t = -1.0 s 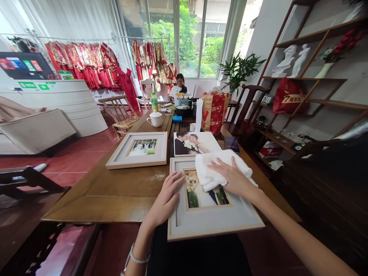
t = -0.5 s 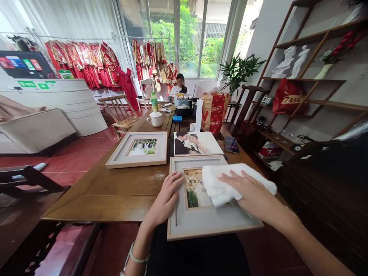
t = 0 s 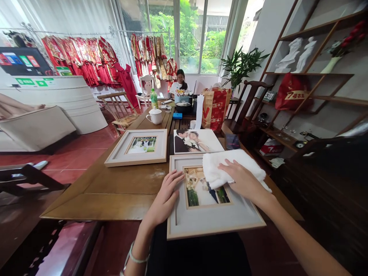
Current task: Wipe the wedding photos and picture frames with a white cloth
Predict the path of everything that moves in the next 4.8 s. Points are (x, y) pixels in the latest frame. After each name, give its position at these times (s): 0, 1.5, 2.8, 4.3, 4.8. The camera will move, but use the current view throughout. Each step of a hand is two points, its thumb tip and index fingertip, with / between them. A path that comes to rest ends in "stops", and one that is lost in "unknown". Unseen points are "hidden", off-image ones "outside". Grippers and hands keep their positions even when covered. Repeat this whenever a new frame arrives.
white cloth: (231, 169) (219, 167) (223, 210) (201, 168) (212, 179)
right hand: (237, 181)/(219, 168) (223, 179)/(206, 166) (237, 228)/(207, 220) (208, 181)/(188, 177) (214, 192)/(195, 183)

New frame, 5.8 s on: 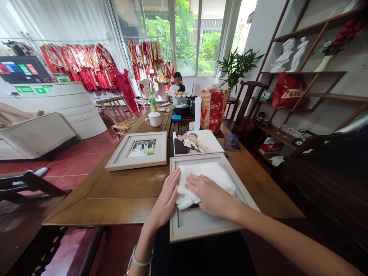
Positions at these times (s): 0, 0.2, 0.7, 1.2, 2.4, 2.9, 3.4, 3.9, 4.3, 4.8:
white cloth: (204, 182) (211, 211) (228, 170) (235, 185) (227, 210) (209, 165) (213, 225) (238, 208) (224, 175) (233, 212)
right hand: (201, 198)/(185, 191) (215, 229)/(191, 222) (232, 186)/(209, 173) (242, 206)/(218, 189) (252, 230)/(220, 204) (213, 178)/(196, 162) (241, 255)/(194, 235) (258, 227)/(224, 210) (230, 192)/(209, 174) (257, 228)/(225, 211)

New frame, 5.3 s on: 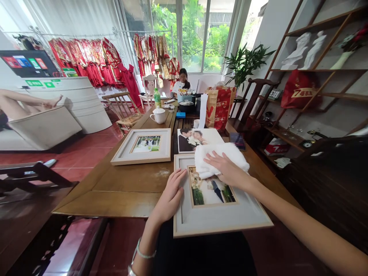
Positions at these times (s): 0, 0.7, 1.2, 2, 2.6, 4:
white cloth: (220, 159) (199, 157) (205, 172) (210, 191) (209, 182) (228, 214)
left hand: (182, 187)/(189, 172) (182, 187)/(189, 173) (181, 187)/(183, 167) (182, 183)/(185, 168) stops
right hand: (225, 174)/(204, 160) (207, 166)/(188, 165) (202, 187)/(193, 185) (217, 214)/(190, 196) (210, 200)/(188, 183) (245, 241)/(205, 219)

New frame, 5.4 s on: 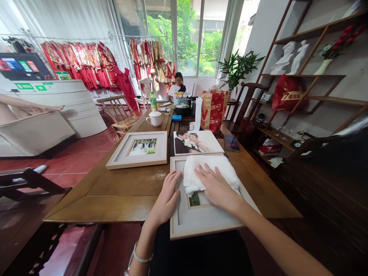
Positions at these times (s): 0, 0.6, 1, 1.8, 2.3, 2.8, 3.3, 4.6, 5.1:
white cloth: (210, 173) (216, 177) (211, 164) (222, 164) (231, 197) (223, 170) (215, 182) (216, 208) (209, 165)
right hand: (211, 188)/(195, 170) (223, 192)/(201, 176) (217, 178)/(198, 165) (223, 178)/(207, 160) (240, 214)/(211, 196) (230, 185)/(206, 168) (227, 202)/(198, 185) (231, 219)/(202, 215) (214, 178)/(196, 164)

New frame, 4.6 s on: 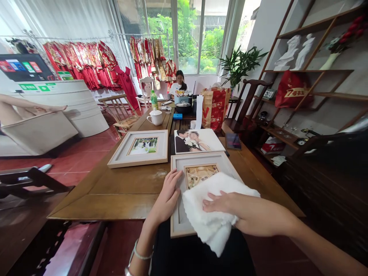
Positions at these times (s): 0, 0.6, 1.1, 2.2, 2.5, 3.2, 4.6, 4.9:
white cloth: (216, 207) (210, 163) (215, 198) (215, 199) (214, 168) (218, 202) (216, 176) (217, 174)
right hand: (232, 217)/(202, 214) (214, 177)/(196, 163) (228, 210)/(200, 204) (229, 210)/(201, 203) (221, 183)/(200, 168) (234, 207)/(211, 206) (227, 191)/(204, 176) (220, 191)/(200, 175)

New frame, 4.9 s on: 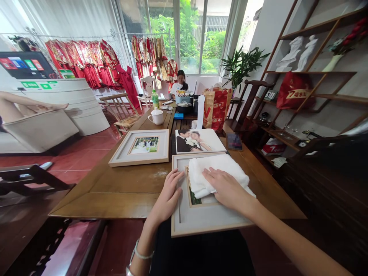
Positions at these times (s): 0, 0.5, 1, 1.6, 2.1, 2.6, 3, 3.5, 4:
white cloth: (219, 175) (220, 179) (224, 195) (224, 160) (229, 186) (221, 169) (224, 185) (199, 179) (267, 224)
left hand: (181, 187)/(187, 174) (179, 188)/(187, 173) (179, 188)/(186, 173) (180, 188)/(187, 172) (179, 188)/(186, 172) (180, 187)/(186, 172) (181, 185)/(185, 171) (171, 179)/(170, 165) (181, 183)/(166, 164)
right hand: (221, 192)/(201, 175) (230, 192)/(207, 179) (234, 205)/(208, 193) (228, 171)/(214, 160) (250, 197)/(230, 193) (227, 184)/(208, 170) (240, 198)/(217, 186) (206, 196)/(184, 185) (290, 231)/(266, 221)

